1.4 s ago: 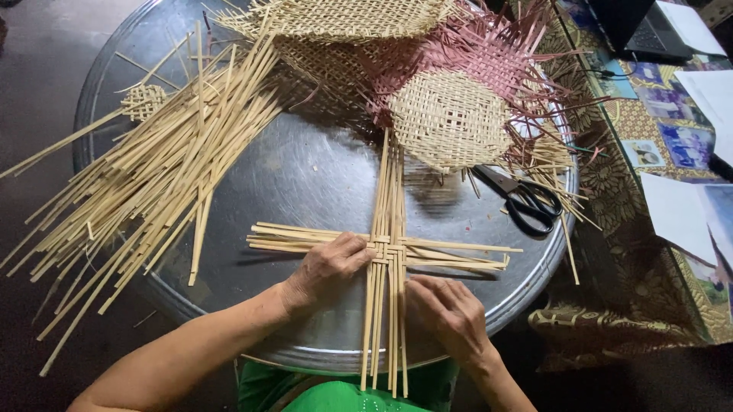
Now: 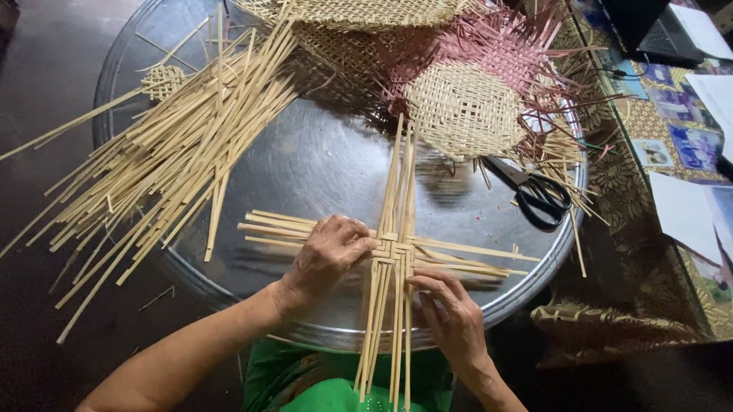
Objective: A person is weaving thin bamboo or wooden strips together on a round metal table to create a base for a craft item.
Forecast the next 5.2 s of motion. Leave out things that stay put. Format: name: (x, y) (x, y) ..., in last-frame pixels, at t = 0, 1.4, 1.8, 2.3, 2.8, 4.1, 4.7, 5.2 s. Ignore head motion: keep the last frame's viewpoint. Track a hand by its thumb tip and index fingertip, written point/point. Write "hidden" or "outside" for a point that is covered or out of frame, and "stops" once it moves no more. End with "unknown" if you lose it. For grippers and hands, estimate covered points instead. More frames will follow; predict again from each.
cross-shaped woven bamboo base: (392, 251) (363, 240) stops
left hand: (375, 247)/(371, 242) (347, 254)/(349, 253) (345, 260)/(347, 261) (346, 261)/(346, 265) (340, 230)/(344, 232) (359, 240)/(358, 238) (348, 229)/(356, 227) (353, 236)/(352, 238)
right hand: (423, 291)/(411, 280) (402, 256)/(394, 234) (398, 258)/(394, 239) (397, 255)/(393, 240) (392, 206)/(383, 198) (358, 174)/(371, 164) stops

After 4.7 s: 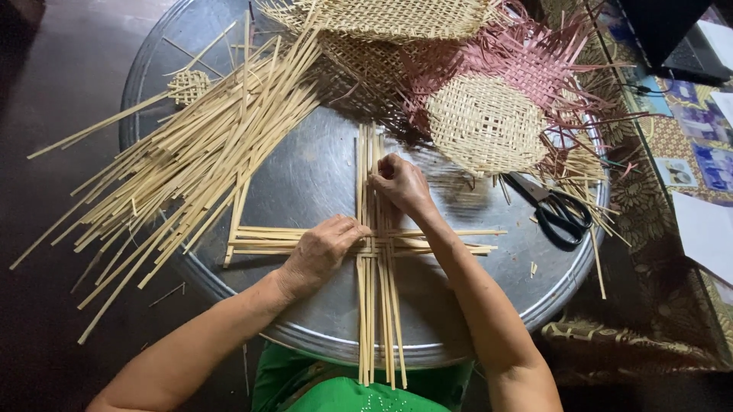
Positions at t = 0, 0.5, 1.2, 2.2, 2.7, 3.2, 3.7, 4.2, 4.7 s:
left hand: (360, 236)/(368, 234) (365, 243)/(364, 245) (361, 239)/(363, 244) (365, 183)/(357, 171) (368, 185)/(365, 177) (370, 186)/(369, 182) (363, 183)/(361, 180) (363, 187)/(362, 180) (365, 194)/(358, 186)

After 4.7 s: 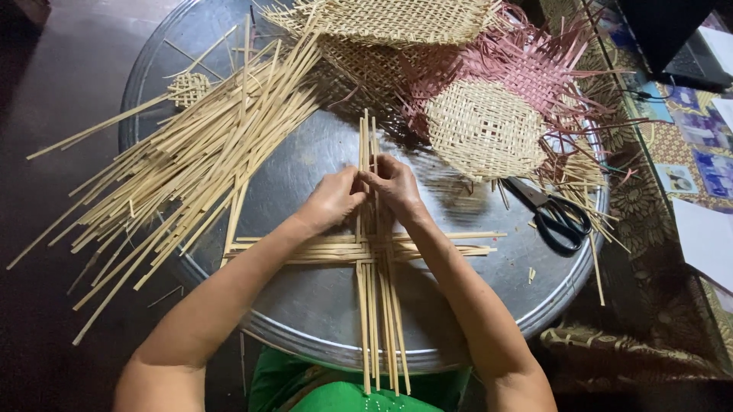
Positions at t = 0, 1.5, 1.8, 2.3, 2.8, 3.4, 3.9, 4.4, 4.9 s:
single thin bamboo strip: hidden (219, 145) (210, 141) (189, 133) (138, 124) (288, 84) (316, 143) (316, 145) (326, 134)
left hand: (366, 196)/(358, 188) (235, 145)/(235, 140) (230, 136)/(232, 132) (220, 119)/(224, 118) (176, 65)/(176, 68) (283, 79)/(291, 75) (301, 155)/(312, 149) (305, 162)/(313, 157) (315, 153)/(316, 148)
right hand: (360, 176)/(369, 167) (357, 180)/(374, 182) (356, 181)/(374, 182) (358, 181)/(372, 181) (360, 181)/(379, 184) (361, 181)/(380, 184) (354, 183)/(371, 183) stops

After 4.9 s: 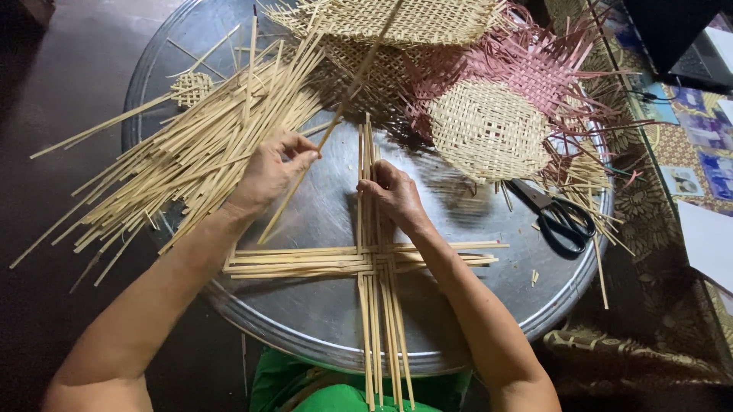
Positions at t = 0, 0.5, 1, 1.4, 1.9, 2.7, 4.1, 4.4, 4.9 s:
single thin bamboo strip: (328, 134) (259, 97) (257, 141) (265, 150) (276, 152) (362, 199) (378, 208) (377, 221) (377, 224)
left hand: (316, 153)/(317, 149) (277, 102)/(272, 106) (302, 148)/(313, 155) (307, 159)/(322, 167) (394, 278)/(398, 262) (397, 297)/(397, 264) (369, 294)/(364, 247) stops
right hand: (357, 185)/(369, 182) (355, 184)/(367, 180) (359, 184)/(370, 173) (380, 177)/(380, 170) (383, 180)/(387, 177) (467, 210)/(471, 212) (370, 219)/(355, 199) (372, 232)/(355, 216) (396, 228)/(386, 203)

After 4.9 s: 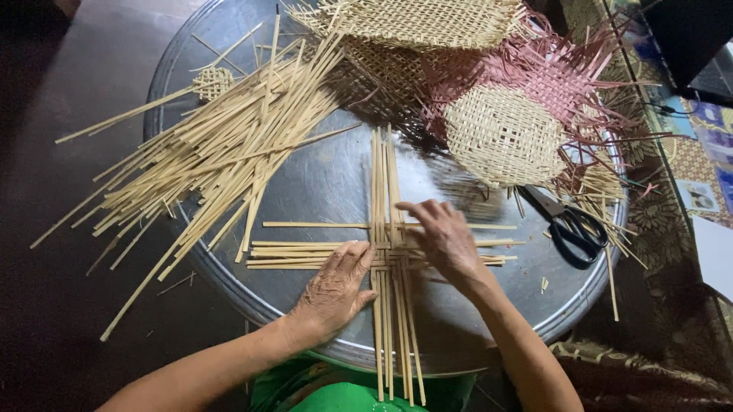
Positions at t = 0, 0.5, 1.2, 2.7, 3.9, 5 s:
single thin bamboo strip: (389, 225) (387, 227) (381, 226) (388, 236) (386, 239) (385, 241)
left hand: (378, 296)/(375, 246) (377, 296)/(376, 247) (379, 295)/(377, 248) (376, 260)/(372, 230) (370, 265)/(389, 247) (366, 261)/(395, 247)
right hand: (409, 231)/(400, 205) (411, 222)/(411, 223) (408, 224)/(413, 221) (381, 261)/(391, 236) (417, 242)/(416, 236) (412, 239)/(420, 236)

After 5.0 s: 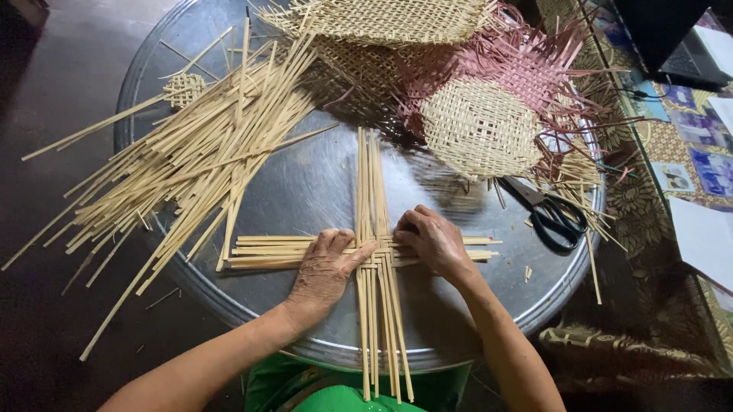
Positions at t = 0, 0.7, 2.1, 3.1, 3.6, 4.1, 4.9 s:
left hand: (350, 261)/(377, 245) (351, 261)/(378, 243) (360, 254)/(378, 231) (361, 256)/(381, 243) (358, 258)/(380, 237) (358, 258)/(380, 236) (356, 254)/(383, 230)
right hand: (394, 235)/(402, 231) (406, 229)/(409, 228) (420, 243)/(417, 245) (405, 249)/(408, 232) (402, 254)/(409, 239) (402, 249)/(404, 237) (422, 229)/(419, 218)

